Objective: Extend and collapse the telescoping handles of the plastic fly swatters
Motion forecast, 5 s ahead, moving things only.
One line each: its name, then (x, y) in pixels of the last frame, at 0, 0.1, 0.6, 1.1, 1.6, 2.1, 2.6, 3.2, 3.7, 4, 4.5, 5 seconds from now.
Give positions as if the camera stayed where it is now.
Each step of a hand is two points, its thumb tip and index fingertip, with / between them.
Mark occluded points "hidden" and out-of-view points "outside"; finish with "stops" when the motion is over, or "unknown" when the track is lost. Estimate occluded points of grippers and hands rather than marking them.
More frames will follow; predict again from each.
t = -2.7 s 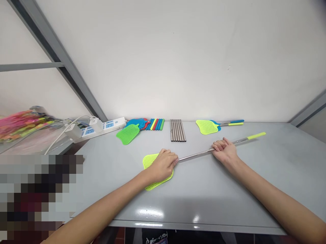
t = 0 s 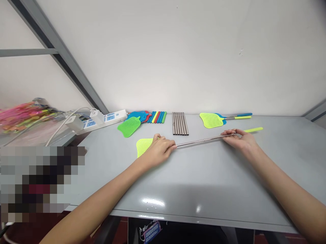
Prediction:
neon yellow telescoping fly swatter: (194, 143) (194, 143) (192, 143) (192, 143) (192, 145) (192, 148) (192, 150) (192, 152) (194, 152) (193, 151) stops
left hand: (175, 146)/(171, 153) (175, 146)/(172, 153) (171, 147)/(174, 149) (175, 146)/(170, 152) (176, 148)/(171, 154) (176, 151)/(171, 158) (176, 152)/(171, 160) (176, 153)/(171, 162) (179, 156)/(174, 164) (178, 154)/(174, 162) stops
right hand: (233, 132)/(239, 132) (233, 132)/(238, 132) (230, 135)/(233, 136) (229, 134)/(233, 138) (228, 134)/(233, 138) (229, 135)/(234, 141) (227, 137)/(233, 145) (225, 138)/(231, 148) (225, 137)/(232, 146) (223, 138)/(229, 145) (221, 138)/(227, 145) (220, 138)/(226, 144)

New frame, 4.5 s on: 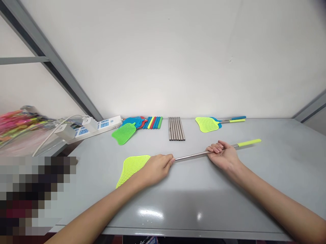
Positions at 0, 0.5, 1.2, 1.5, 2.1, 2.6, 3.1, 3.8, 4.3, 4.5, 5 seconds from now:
neon yellow telescoping fly swatter: (188, 157) (188, 157) (187, 157) (188, 157) (186, 154) (186, 150) (185, 149) (193, 169) (187, 165) (188, 164) (189, 162)
left hand: (174, 160)/(170, 169) (174, 160)/(168, 168) (174, 159)/(169, 168) (174, 159)/(169, 168) (173, 156)/(168, 166) (172, 153)/(170, 156) (174, 153)/(173, 151) (179, 169)/(179, 170) (175, 168)/(174, 173) (174, 167)/(174, 171) (179, 164)/(175, 168)
right hand: (217, 143)/(224, 150) (217, 142)/(223, 149) (216, 143)/(223, 148) (216, 143)/(223, 148) (217, 143)/(221, 146) (214, 143)/(218, 144) (200, 144)/(193, 149) (194, 156)/(195, 189) (183, 159)/(191, 184) (180, 158)/(188, 181) (180, 156)/(186, 182)

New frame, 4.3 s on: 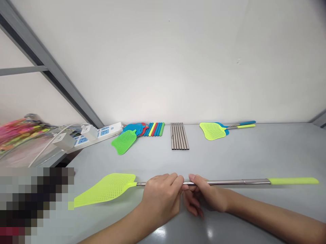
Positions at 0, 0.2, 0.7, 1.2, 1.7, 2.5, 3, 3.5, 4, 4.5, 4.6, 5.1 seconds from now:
neon yellow telescoping fly swatter: (193, 183) (193, 181) (195, 178) (186, 163) (190, 171) (193, 183) (196, 186) (194, 176) (194, 158) stops
left hand: (179, 186)/(178, 192) (178, 184)/(178, 190) (183, 181)/(179, 186) (173, 166)/(167, 169) (170, 170)/(158, 174) (179, 185)/(169, 189) (185, 190)/(176, 196) (182, 181)/(174, 188) (171, 162)/(163, 169) stops
right hand: (189, 175)/(199, 207) (185, 173)/(195, 203) (185, 170)/(192, 203) (198, 151)/(202, 168) (193, 166)/(201, 189) (195, 176)/(205, 206) (193, 179)/(206, 209) (190, 169)/(196, 197) (197, 153)/(203, 169) (198, 153)/(203, 168) unknown

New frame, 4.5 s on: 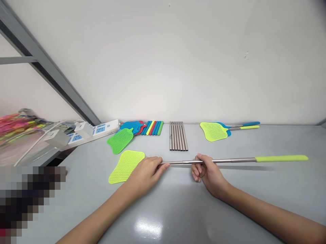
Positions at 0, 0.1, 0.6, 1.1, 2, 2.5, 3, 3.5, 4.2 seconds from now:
left hand: (168, 165)/(160, 173) (168, 165)/(159, 174) (168, 165)/(159, 174) (168, 165)/(159, 174) (169, 164)/(159, 174) (168, 164)/(160, 174) (168, 164)/(160, 174) (167, 161)/(158, 170) (163, 160)/(155, 166)

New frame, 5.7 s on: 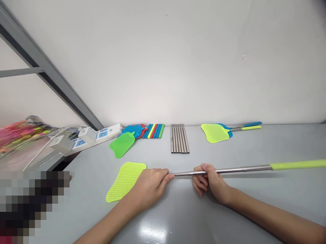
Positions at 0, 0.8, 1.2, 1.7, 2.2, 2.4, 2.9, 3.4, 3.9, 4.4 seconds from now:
neon yellow telescoping fly swatter: (205, 172) (203, 172) (201, 169) (206, 170) (191, 172) (190, 173) (195, 183) (195, 190) (194, 194) (200, 187)
left hand: (172, 175)/(163, 185) (179, 178)/(170, 189) (177, 173)/(167, 183) (174, 170)/(168, 176) (173, 171)/(167, 177) (173, 172)/(168, 176) (178, 182)/(171, 191) (182, 190)/(175, 201) (187, 195)/(181, 205) (184, 185)/(176, 193)
right hand: (200, 165)/(207, 184) (198, 162)/(203, 185) (195, 161)/(201, 182) (190, 174)/(196, 199) (197, 156)/(190, 165) (194, 166)/(192, 179) (194, 181)/(197, 194) (193, 189)/(198, 202) (190, 193)/(195, 207) (189, 182)/(191, 198)

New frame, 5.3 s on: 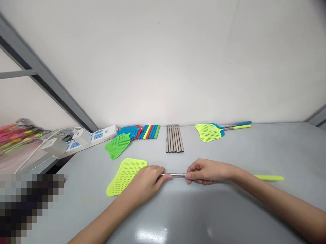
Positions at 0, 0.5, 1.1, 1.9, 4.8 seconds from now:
neon yellow telescoping fly swatter: (190, 176) (188, 174) (194, 188) (195, 184) (194, 188)
left hand: (171, 175)/(162, 183) (172, 178)/(162, 184) (176, 192)/(165, 195) (170, 182)/(173, 179) (166, 195)/(175, 184)
right hand: (188, 177)/(191, 186) (191, 172)/(197, 182) (195, 188)/(203, 195) (188, 181)/(197, 193) (188, 182)/(194, 194)

